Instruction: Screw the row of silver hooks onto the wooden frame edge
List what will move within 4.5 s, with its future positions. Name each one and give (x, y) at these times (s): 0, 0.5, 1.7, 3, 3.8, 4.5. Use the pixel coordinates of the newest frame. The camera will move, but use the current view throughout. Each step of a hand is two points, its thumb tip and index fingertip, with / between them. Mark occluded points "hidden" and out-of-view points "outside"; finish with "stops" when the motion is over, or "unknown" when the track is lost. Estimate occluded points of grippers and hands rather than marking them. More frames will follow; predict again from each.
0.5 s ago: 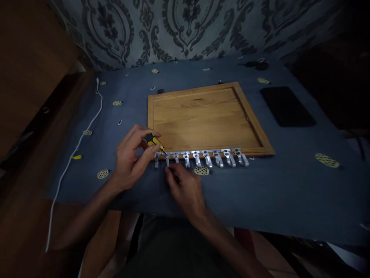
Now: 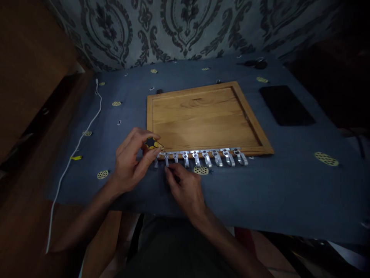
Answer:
yellow and black screwdriver: (155, 144) (156, 144) (164, 152) hidden (123, 165) (130, 170)
left hand: (159, 148)/(163, 140) (160, 147)/(163, 141) (162, 115)/(159, 143) (148, 126)/(131, 155) (138, 158)/(124, 173) (148, 161)/(133, 177)

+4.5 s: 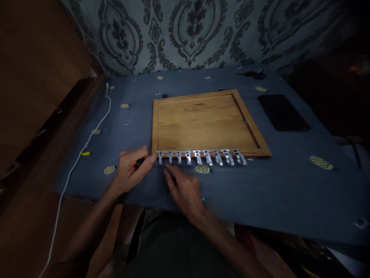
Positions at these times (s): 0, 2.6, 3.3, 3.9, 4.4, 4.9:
yellow and black screwdriver: (139, 161) (149, 155) (139, 169) (186, 200) (239, 206) (301, 212)
left hand: (156, 155)/(142, 168) (155, 159)/(161, 153) (152, 163)/(151, 160) (242, 224)/(226, 224) outside/(302, 265) outside/(366, 273)
right hand: (166, 171)/(161, 165) (160, 174)/(153, 165) (202, 186)/(191, 180) (245, 178)/(235, 174) (263, 225)/(243, 226) (297, 208)/(270, 191)

